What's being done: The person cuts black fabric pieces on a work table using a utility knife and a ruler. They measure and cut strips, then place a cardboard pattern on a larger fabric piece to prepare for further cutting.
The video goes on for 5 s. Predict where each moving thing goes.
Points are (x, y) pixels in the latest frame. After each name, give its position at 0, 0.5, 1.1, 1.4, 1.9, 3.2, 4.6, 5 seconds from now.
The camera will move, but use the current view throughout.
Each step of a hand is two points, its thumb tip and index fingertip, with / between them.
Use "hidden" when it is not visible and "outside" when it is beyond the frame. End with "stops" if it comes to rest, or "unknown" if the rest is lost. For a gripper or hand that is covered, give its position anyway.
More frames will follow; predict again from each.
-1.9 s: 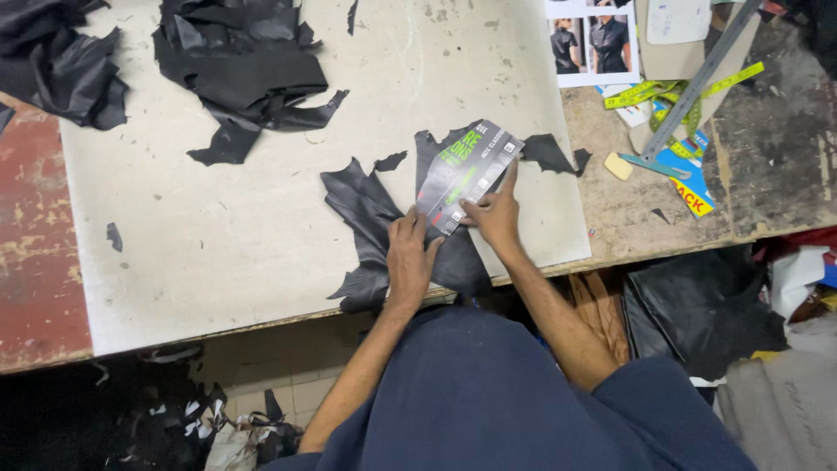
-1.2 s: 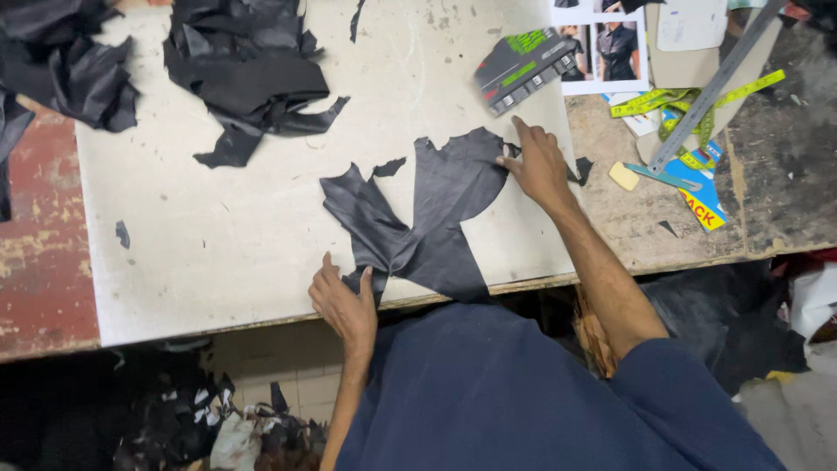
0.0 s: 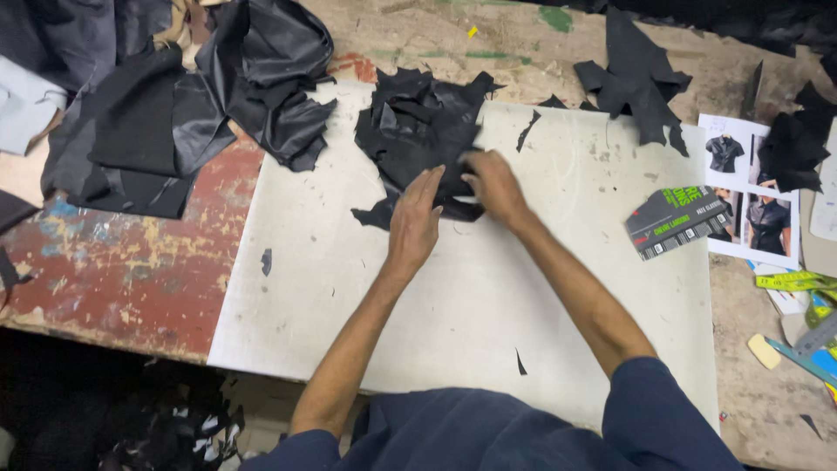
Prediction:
long black leather piece: (421, 137) (418, 335) (414, 19) (375, 62) (394, 146) (468, 157) (404, 470) (481, 253)
V-shaped black leather piece: hidden (518, 279) (595, 194) (763, 111) (688, 315) (706, 321) stops
left hand: (436, 210)/(440, 174) (321, 329)/(339, 306) (218, 15)/outside (228, 29)/outside (122, 237)/(91, 198) (318, 146)/(335, 114) (239, 366)/(243, 358) (378, 178)/(376, 174)
right hand: (468, 182)/(462, 162) (529, 353)/(520, 334) (672, 150)/(670, 119) outside (631, 267)/(636, 226) (615, 185)/(631, 148) outside/(578, 458) (590, 347)/(603, 310)

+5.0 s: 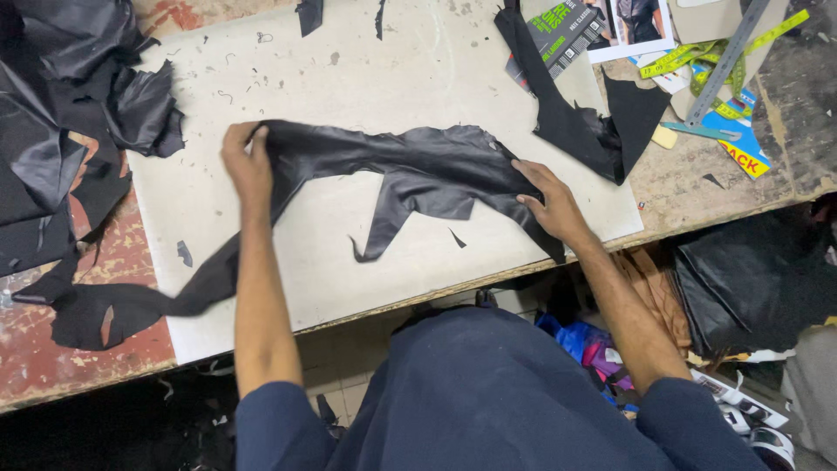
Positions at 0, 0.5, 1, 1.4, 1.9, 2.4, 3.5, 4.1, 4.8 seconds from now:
printed cardboard pattern: (560, 37) (560, 37) (560, 37) (543, 41) outside (451, 180) stops
long black leather piece: (392, 160) (382, 161) (399, 168) (386, 167) (385, 164) (371, 155) stops
left hand: (261, 129)/(257, 127) (437, 171)/(411, 143) (519, 218)/(499, 168) (384, 219)/(354, 216) (362, 224)/(353, 229) (368, 225)/(359, 225) (389, 207)/(393, 190) (408, 219)/(403, 184) (410, 218)/(404, 190)
right hand: (518, 200)/(516, 162) (531, 194)/(524, 165) (608, 92)/(605, 64) (556, 53)/outside outside (494, 185)/(503, 149) (492, 184)/(509, 159) (494, 190)/(507, 164) (505, 203)/(506, 183)

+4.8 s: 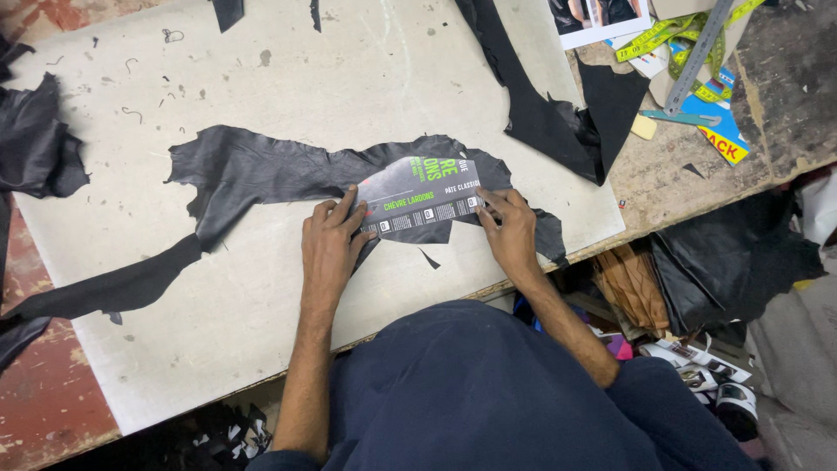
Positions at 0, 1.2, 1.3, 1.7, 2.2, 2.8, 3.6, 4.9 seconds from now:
printed cardboard pattern: (418, 194) (413, 185) (410, 184) (410, 184) (427, 180) (433, 196) (441, 189) (426, 194)
teal utility knife: (680, 118) (680, 118) (680, 118) (678, 121) (652, 151) (444, 252) (428, 237) (475, 168)
left hand: (374, 237)/(363, 206) (392, 195)/(460, 179) (392, 193)/(459, 177) (388, 200)/(458, 178) (409, 191)/(456, 170) (392, 205)/(447, 180) (432, 203)/(452, 192) (417, 206)/(472, 195)
right hand: (476, 212)/(477, 189) (682, 122)/(673, 96) (679, 116)/(669, 95) (670, 128)/(687, 99) (666, 154)/(670, 144) (474, 249)/(470, 235) (392, 241)/(380, 234) (480, 181)/(483, 163)

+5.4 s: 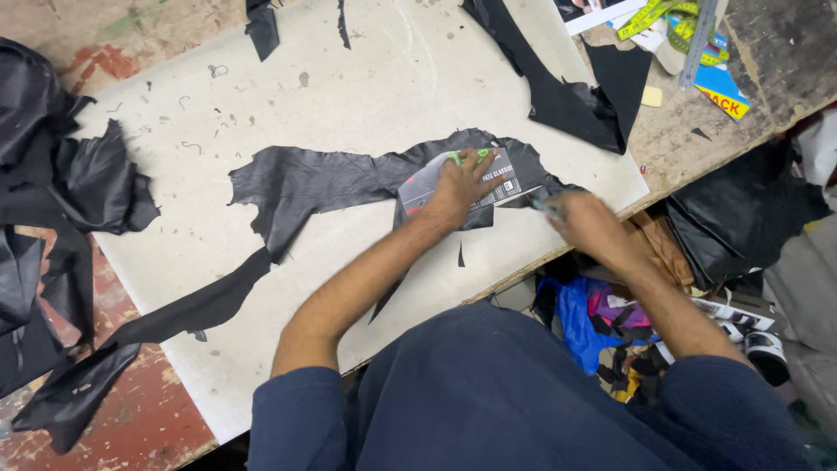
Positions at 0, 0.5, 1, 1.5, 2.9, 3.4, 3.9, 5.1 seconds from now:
printed cardboard pattern: (460, 181) (445, 187) (459, 185) (456, 183) (465, 177) (469, 181) (454, 182) (681, 42)
teal utility knife: (547, 207) (455, 148) (526, 148) (410, 174) (413, 202) (446, 272) (588, 143) (570, 173)
left hand: (457, 199)/(506, 175) (441, 214)/(482, 181) (437, 210)/(478, 178) (441, 216)/(436, 187) (428, 166)/(434, 168) (436, 174)/(442, 168) (424, 181)/(412, 155) (519, 218)/(509, 202)
right hand: (549, 211)/(545, 195) (470, 154)/(458, 146) (542, 155)/(526, 143) (431, 174)/(419, 169) (412, 208)/(411, 192) (447, 280)/(443, 262) (584, 152)/(584, 137) (666, 78)/(701, 33)

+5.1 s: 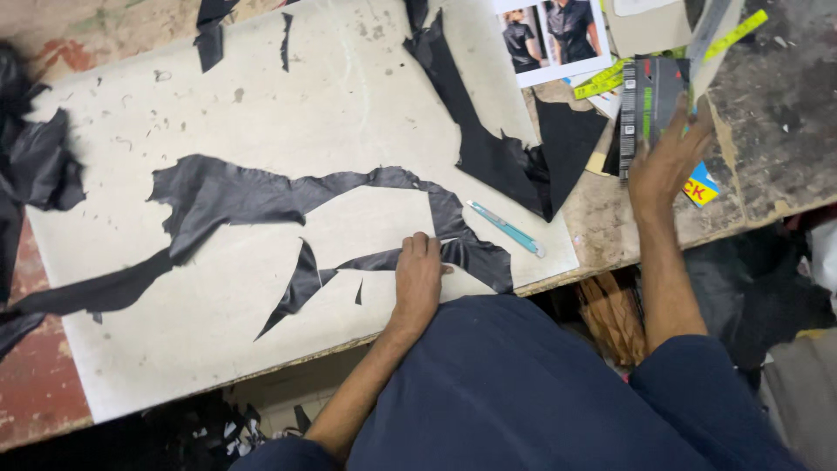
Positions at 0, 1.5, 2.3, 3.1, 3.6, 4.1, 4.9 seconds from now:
teal utility knife: (506, 229) (437, 37) (436, 72) outside outside (175, 26) (228, 160)
long black leather piece: (268, 196) (268, 196) (252, 169) outside outside outside (259, 113)
left hand: (447, 265)/(437, 247) (270, 288)/(242, 273) (116, 277)/(97, 257) outside (93, 108)/(66, 95) (133, 61)/(130, 56) (213, 205)/(185, 196)
right hand: (635, 146)/(673, 106) (409, 95)/(400, 95) (411, 85)/(421, 86) unknown

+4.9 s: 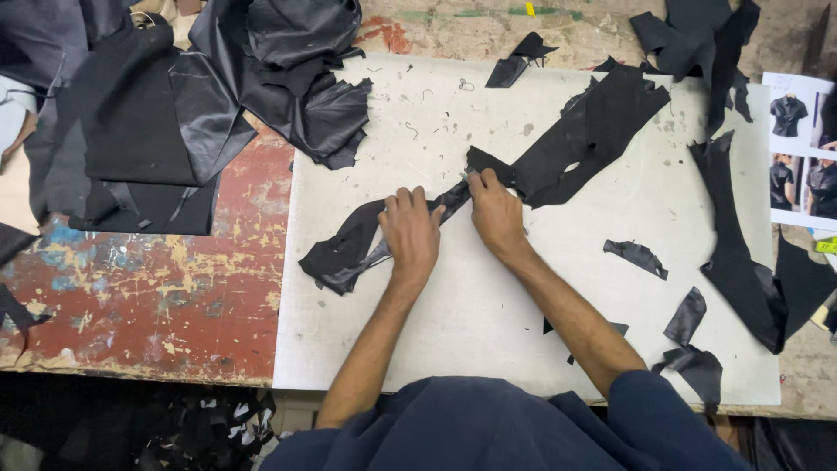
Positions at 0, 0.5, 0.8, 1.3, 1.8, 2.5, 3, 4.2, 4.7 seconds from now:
teal utility knife: (467, 177) (551, 193) (472, 199) (592, 134) (527, 9) (582, 353) (674, 371) outside outside
long black leather piece: (549, 157) (532, 143) (536, 148) (570, 141) outside (471, 15) stops
V-shaped black leather piece: (752, 288) (752, 288) (752, 288) (752, 288) (752, 288) (752, 288) (752, 288) (753, 389) (720, 268)
pointed black leather scrap: (591, 326) (591, 326) (591, 326) (591, 326) (591, 326) (591, 326) (613, 341) hidden hidden
curved black leather scrap: (696, 369) (696, 369) (696, 369) (696, 369) (696, 369) (696, 369) (680, 370) (654, 387) (654, 387)
crumpled black leather scrap: (360, 255) (371, 248) (383, 269) (336, 285) (446, 256) (363, 268) (504, 319) hidden hidden
left hand: (441, 213)/(422, 195) (355, 253)/(345, 252) (360, 274)/(366, 270) (331, 299)/(331, 297) (439, 263)/(438, 258) (355, 248)/(347, 243) (583, 361)/(595, 359) (659, 371)/(652, 354) (518, 218)/(519, 205)
right hand: (476, 191)/(471, 178) (540, 220)/(547, 175) (488, 197)/(466, 179) (596, 151)/(595, 135) (500, 21)/(504, 18) (570, 357)/(570, 348) (660, 370)/(687, 350) (829, 430)/(832, 420) outside

